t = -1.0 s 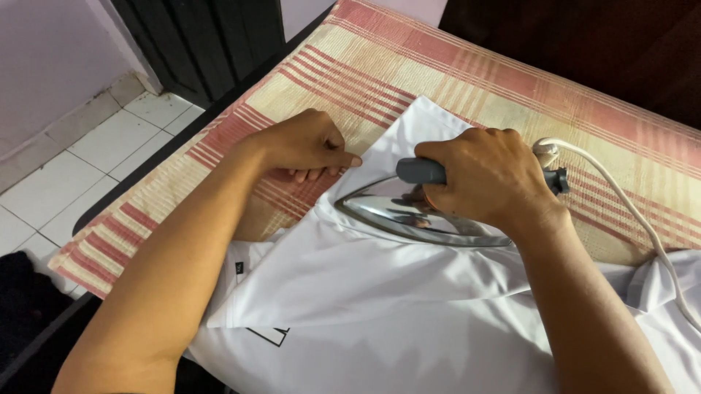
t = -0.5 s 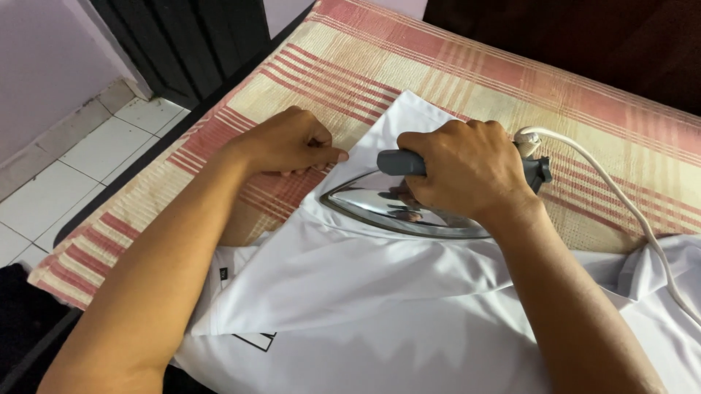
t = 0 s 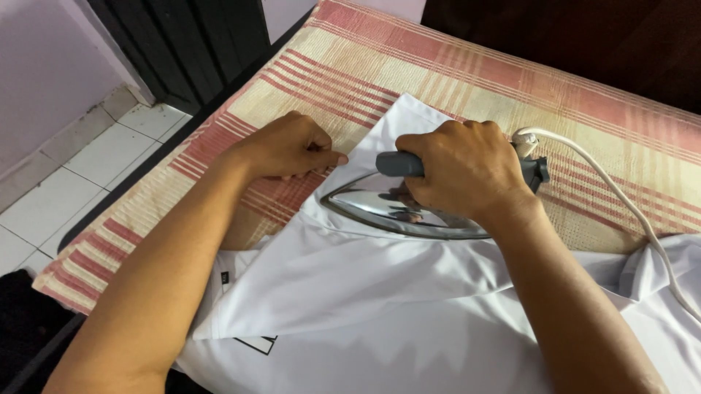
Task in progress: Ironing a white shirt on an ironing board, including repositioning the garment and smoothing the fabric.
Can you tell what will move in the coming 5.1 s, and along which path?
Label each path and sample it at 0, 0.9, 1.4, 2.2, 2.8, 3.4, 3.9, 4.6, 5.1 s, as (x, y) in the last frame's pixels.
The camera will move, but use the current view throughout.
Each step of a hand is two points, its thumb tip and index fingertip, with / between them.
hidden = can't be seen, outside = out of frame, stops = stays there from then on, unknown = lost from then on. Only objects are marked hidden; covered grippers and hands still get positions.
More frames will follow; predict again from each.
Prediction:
chrome clothes iron with grey handle: (427, 198) (427, 192) (427, 193) (431, 189) (435, 187) stops
left hand: (344, 161)/(306, 171) (338, 154)/(318, 167) stops
right hand: (422, 176)/(426, 175) (420, 173)/(414, 166) (423, 174)/(416, 165) (422, 171)/(418, 159) (426, 167)/(418, 155) (428, 168)/(420, 154) (430, 168)/(419, 151) (431, 168)/(420, 152) (436, 169)/(427, 161)

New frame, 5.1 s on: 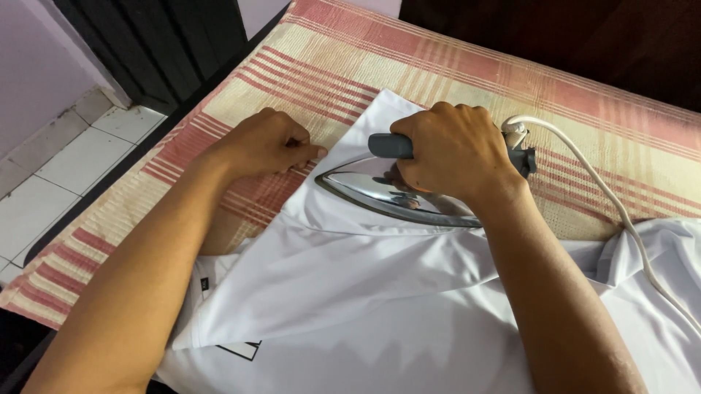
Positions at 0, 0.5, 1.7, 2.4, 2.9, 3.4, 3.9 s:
chrome clothes iron with grey handle: (419, 183) (434, 179) (436, 180) (434, 177) (443, 181) (462, 167) (616, 153)
left hand: (319, 156)/(300, 170) (317, 155)/(300, 168) (320, 155)/(302, 169) (318, 156)/(301, 169) (317, 156)/(300, 169) (325, 154)/(296, 170) (336, 182)/(307, 170)
right hand: (416, 165)/(407, 157) (426, 160)/(421, 151) (429, 166)/(421, 156) (425, 157)/(422, 148) (432, 168)/(430, 160) (474, 145)/(477, 147) (655, 110)/(669, 107)

